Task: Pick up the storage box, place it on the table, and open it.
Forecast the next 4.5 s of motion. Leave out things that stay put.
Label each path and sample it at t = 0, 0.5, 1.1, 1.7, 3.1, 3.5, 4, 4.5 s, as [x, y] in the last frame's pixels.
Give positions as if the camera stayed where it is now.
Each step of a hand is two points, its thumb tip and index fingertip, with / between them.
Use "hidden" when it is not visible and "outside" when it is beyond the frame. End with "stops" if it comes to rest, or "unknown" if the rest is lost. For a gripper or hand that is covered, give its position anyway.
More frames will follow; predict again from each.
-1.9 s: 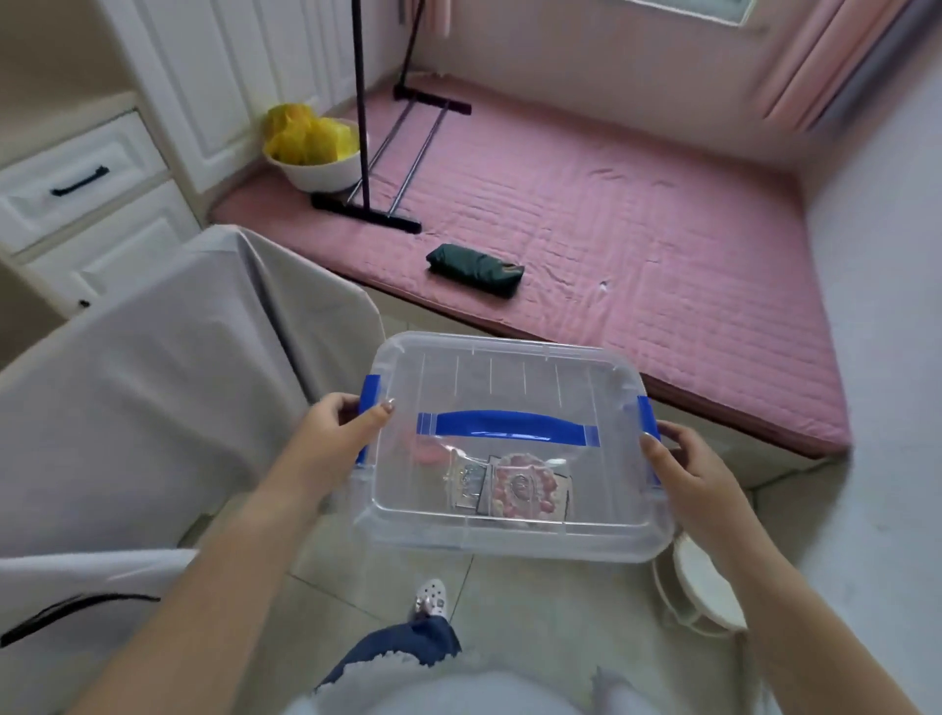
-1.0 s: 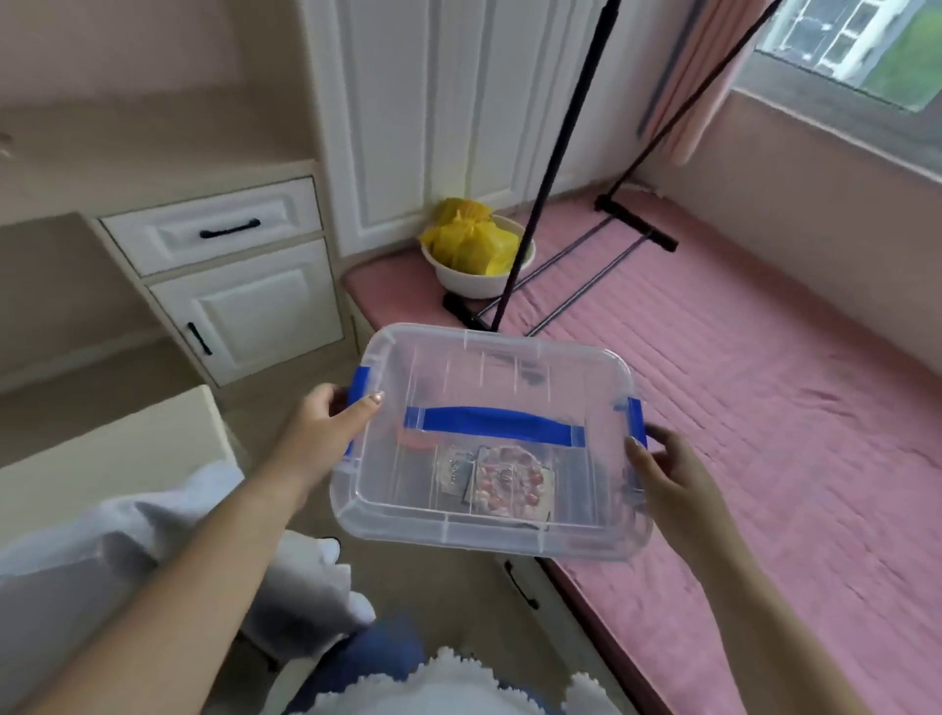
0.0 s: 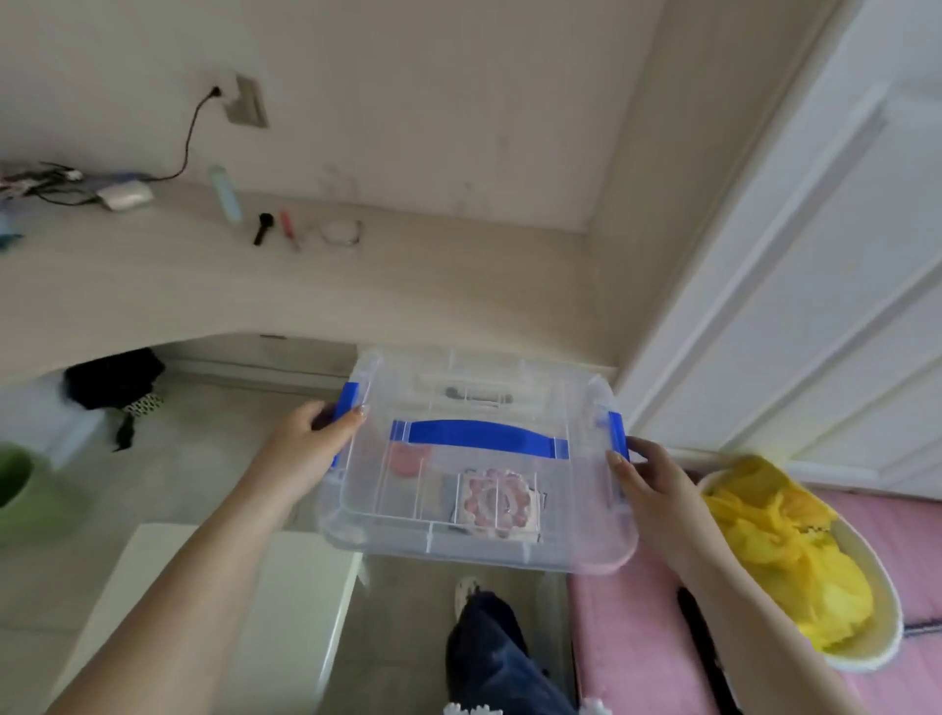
clear storage box with blue latches: [477, 479] [475, 278] [481, 230] [483, 235] stops
clear lid with blue handle: [478, 442] [471, 262] [483, 220] [484, 225] [485, 214] [489, 166] [493, 152] [489, 198]
left hand: [365, 403]/[360, 414] [389, 231]/[389, 253] [423, 178]/[424, 192] [423, 189]/[421, 197] [437, 221]/[417, 189] [436, 157]/[418, 141] [447, 107]/[453, 109] [437, 168]/[430, 167]
right hand: [610, 451]/[610, 435] [562, 249]/[563, 244] [552, 212]/[554, 215] [552, 209]/[549, 219] [532, 247]/[553, 211] [537, 195]/[564, 165] [551, 141]/[567, 139] [536, 171]/[555, 173]

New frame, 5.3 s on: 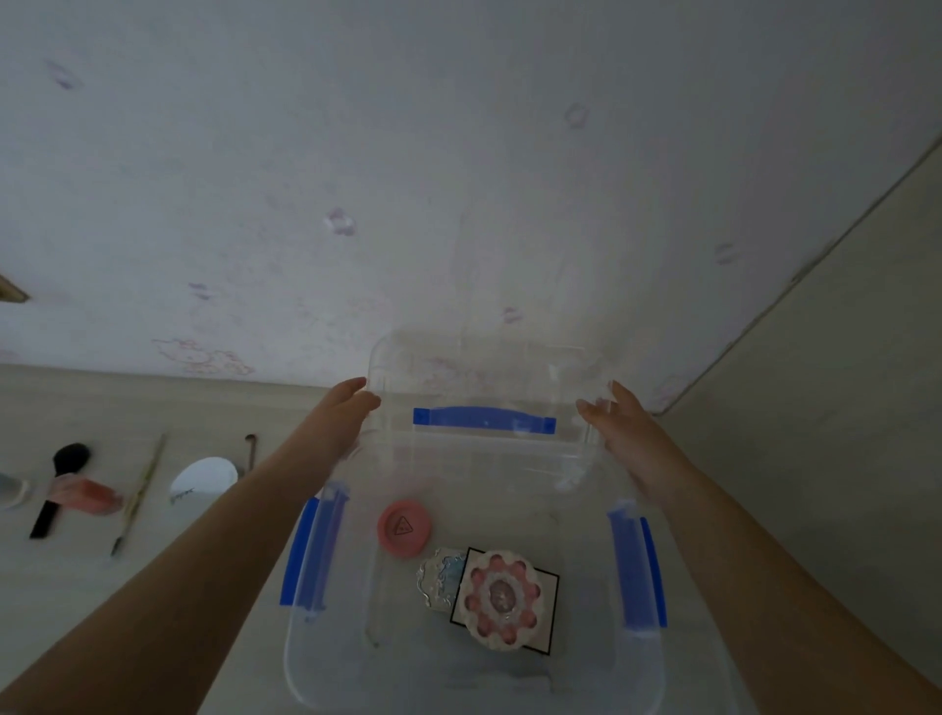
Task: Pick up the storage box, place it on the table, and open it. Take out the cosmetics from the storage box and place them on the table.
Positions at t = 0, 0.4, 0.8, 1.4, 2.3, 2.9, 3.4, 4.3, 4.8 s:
cream rectangular palette with black edges: [506, 603] [506, 603] hidden hidden [195, 544] outside outside outside outside
round pink and white cake-shaped compact: [502, 597] [502, 597] [495, 604] [495, 602] [340, 538] [16, 663] [32, 623] outside outside
left hand: [379, 398]/[372, 381] [449, 488]/[463, 431] [459, 638]/[493, 531] [475, 609]/[491, 534] [183, 669]/[76, 559] outside outside outside outside
right hand: [574, 397]/[608, 377] [551, 473]/[548, 416] [482, 640]/[488, 520] [487, 634]/[491, 502] [308, 646]/[288, 443] outside outside outside [100, 527]/[122, 414]

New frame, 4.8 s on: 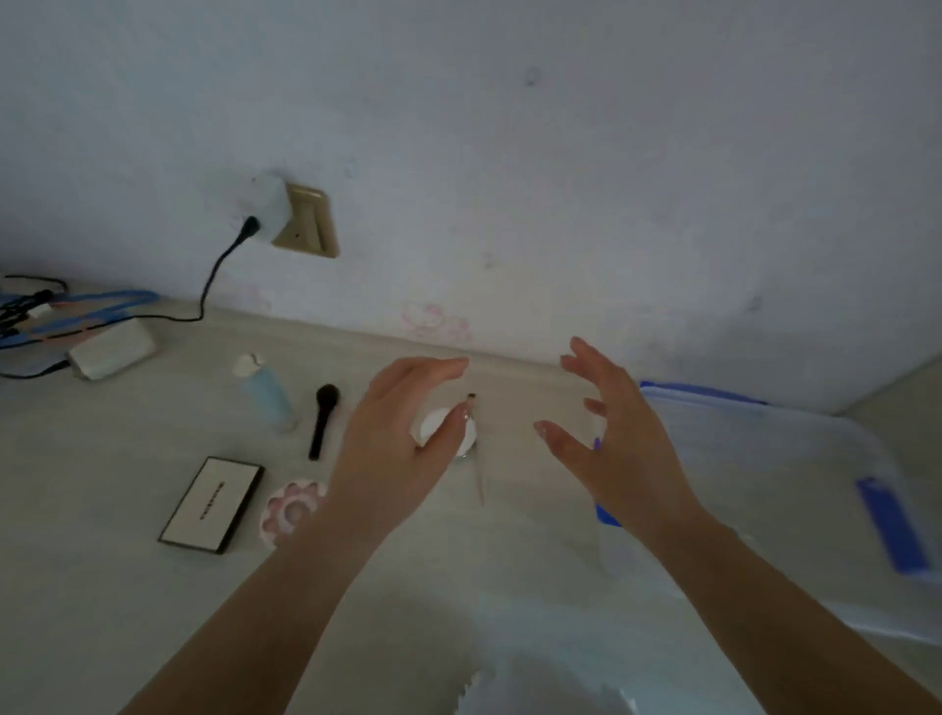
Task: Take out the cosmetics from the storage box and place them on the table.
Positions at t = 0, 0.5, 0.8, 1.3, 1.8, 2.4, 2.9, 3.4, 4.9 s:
small round pink blush pot: [632, 491] [632, 491] hidden hidden hidden [593, 427] [379, 537] [389, 543] [387, 528]
ornate silver and blue makeup case: [716, 543] [716, 543] [700, 540] [686, 534] [715, 519] [702, 431] [476, 524] [454, 530] [439, 542]
left hand: [464, 400]/[465, 362] [759, 478]/[746, 435] [675, 495]/[677, 474] [655, 490]/[655, 472] [676, 478]/[677, 457] [622, 465]/[587, 382] [403, 566]/[370, 504] [404, 557]/[383, 510] [400, 529]/[379, 482]
right hand: [534, 423]/[567, 334] [758, 507]/[749, 451] [742, 569]/[716, 513] [724, 557]/[704, 500] [751, 540]/[721, 478] [700, 494]/[699, 421] [459, 575]/[485, 518] [437, 569]/[488, 527] [458, 511]/[484, 547]

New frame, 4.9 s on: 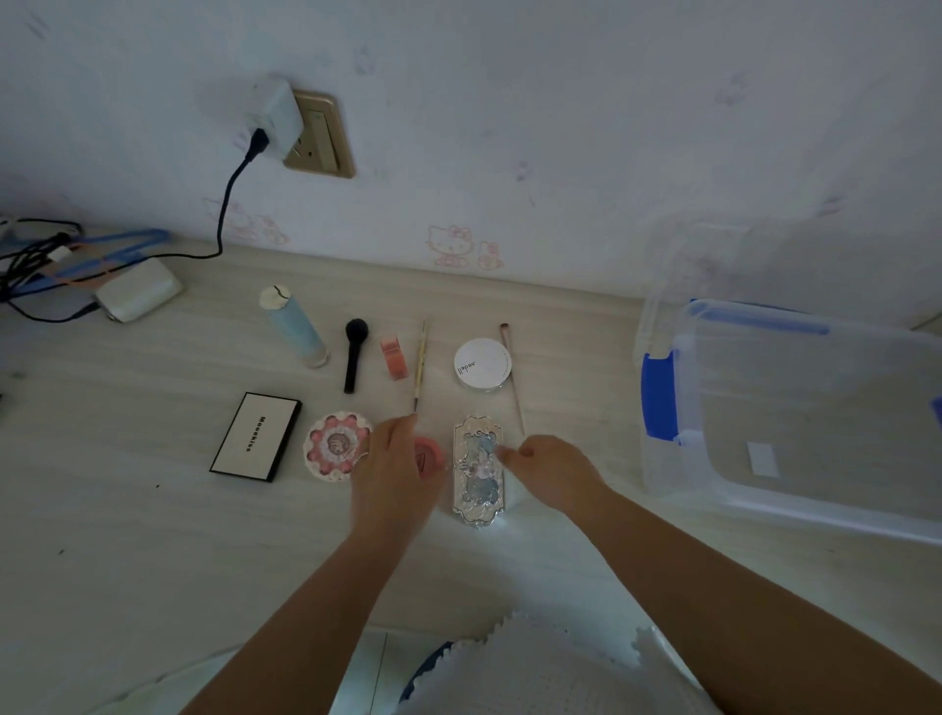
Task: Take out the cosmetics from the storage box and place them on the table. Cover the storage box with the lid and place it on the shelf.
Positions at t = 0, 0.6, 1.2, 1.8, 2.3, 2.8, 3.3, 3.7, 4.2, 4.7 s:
clear storage box with blue latches: [802, 425] [802, 425] [802, 425] [802, 425] [802, 425] [802, 425] [802, 425] [802, 425] [815, 454] [820, 456]
clear lid with blue handle: [761, 314] [761, 314] [761, 314] [767, 313] [887, 250] [897, 358] [840, 416] [820, 411] stops
small round pink blush pot: [425, 458] hidden hidden hidden hidden [469, 481] stops
left hand: [438, 459]/[413, 415] [624, 304]/[617, 285] [696, 275]/[663, 264] [716, 257]/[648, 258] [772, 165]/[725, 188] [775, 346]/[781, 347] [717, 440]/[722, 422] [713, 429]/[703, 401] [714, 403]/[687, 399] [709, 401]/[705, 396]
right hand: [496, 441]/[523, 475] [752, 332]/[739, 326] outside [913, 312]/[912, 293] outside outside outside outside outside outside

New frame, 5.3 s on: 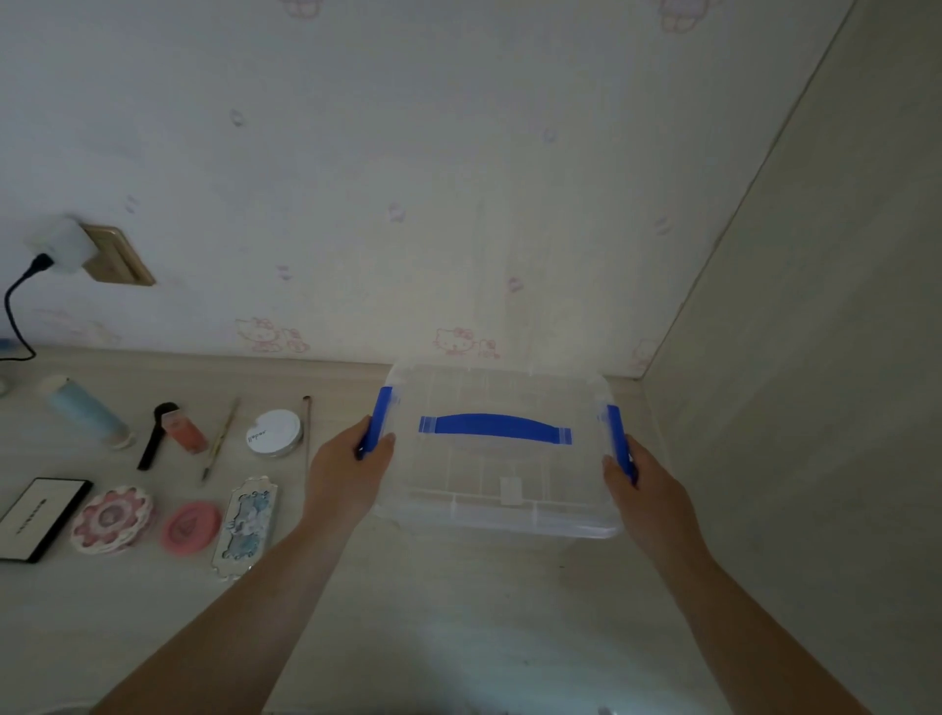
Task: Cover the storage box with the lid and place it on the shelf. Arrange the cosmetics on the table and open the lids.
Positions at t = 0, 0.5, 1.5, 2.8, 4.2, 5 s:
clear storage box with blue latches: [496, 472] [498, 470] [526, 316] hidden hidden hidden
clear lid with blue handle: [496, 433] [497, 433] [527, 91] hidden hidden hidden
left hand: [387, 433]/[386, 444] [431, 509]/[394, 451] [310, 383]/[194, 232] unknown
right hand: [607, 456]/[611, 430] [571, 527]/[592, 471] [675, 424]/[793, 249] unknown

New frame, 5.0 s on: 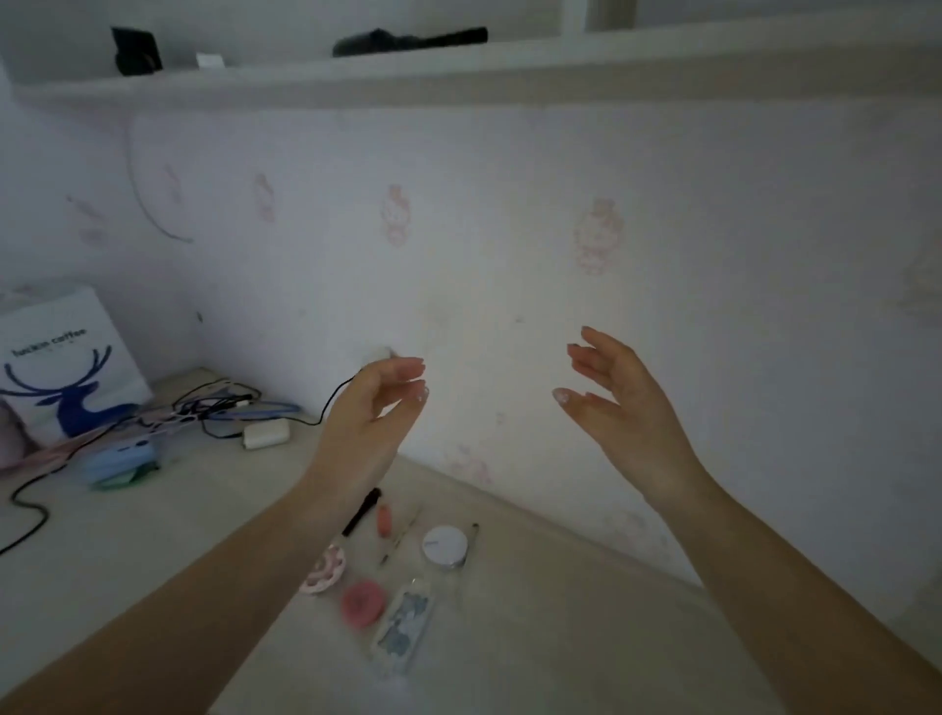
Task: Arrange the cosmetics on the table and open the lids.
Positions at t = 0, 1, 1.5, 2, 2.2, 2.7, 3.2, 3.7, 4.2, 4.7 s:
light blue pump bottle: [334, 486] [334, 486] [334, 486] [334, 486] [334, 486] [334, 486] [331, 487] [311, 464] [293, 457] [303, 462]
light blue bottle cap with gold top: [333, 458] [333, 458] [333, 458] [333, 458] [333, 458] [333, 458] [334, 455] [316, 420] [328, 463] [328, 485]
left hand: [423, 393]/[424, 372] [291, 443]/[298, 432] [304, 496]/[314, 484] [254, 540]/[262, 524] [239, 533]/[248, 516] [313, 482]/[316, 448] [338, 484]/[338, 468] [312, 466]/[312, 451] [297, 459]/[292, 447] [307, 464]/[302, 450]
right hand: [553, 391]/[574, 328] [365, 475]/[391, 436] [358, 521]/[374, 484] [299, 582]/[297, 555] [270, 579]/[283, 546] [311, 481]/[346, 448] [322, 466]/[340, 453] [311, 426]/[318, 412] [321, 466]/[335, 442] [323, 487]/[335, 462]

